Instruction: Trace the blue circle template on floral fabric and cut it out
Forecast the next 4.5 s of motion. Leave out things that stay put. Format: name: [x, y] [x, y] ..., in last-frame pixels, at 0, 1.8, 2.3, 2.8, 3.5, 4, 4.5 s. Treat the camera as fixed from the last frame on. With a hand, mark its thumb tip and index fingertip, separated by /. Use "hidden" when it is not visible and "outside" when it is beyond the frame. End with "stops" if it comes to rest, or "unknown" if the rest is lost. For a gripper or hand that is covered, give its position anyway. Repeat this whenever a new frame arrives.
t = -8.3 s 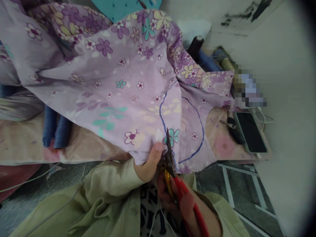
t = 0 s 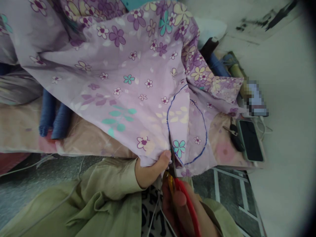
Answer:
purple floral fabric: [143, 93] [142, 95] [146, 95] [143, 91] [148, 88] stops
red and yellow handled scissors: hidden hidden [248, 167] [224, 105] [300, 85] [194, 171] [165, 173]
left hand: [165, 154]/[165, 147] [148, 156]/[147, 141] [114, 127]/[128, 129] [137, 124]/[132, 119] [152, 118]/[146, 114] [147, 120]/[141, 115] [143, 123]/[136, 116]

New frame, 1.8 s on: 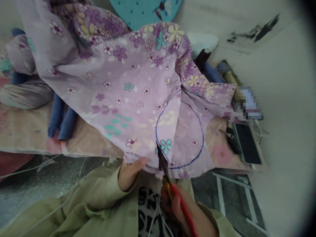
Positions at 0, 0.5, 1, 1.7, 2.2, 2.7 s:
purple floral fabric: [141, 100] [144, 100] [142, 97] [146, 94] stops
red and yellow handled scissors: hidden [238, 166] [218, 110] [280, 91] [187, 170] [161, 172]
left hand: [145, 155]/[145, 142] [115, 129]/[128, 130] [136, 126]/[131, 122] [149, 120]/[144, 117] [144, 122]/[139, 118] [141, 125]/[135, 118]

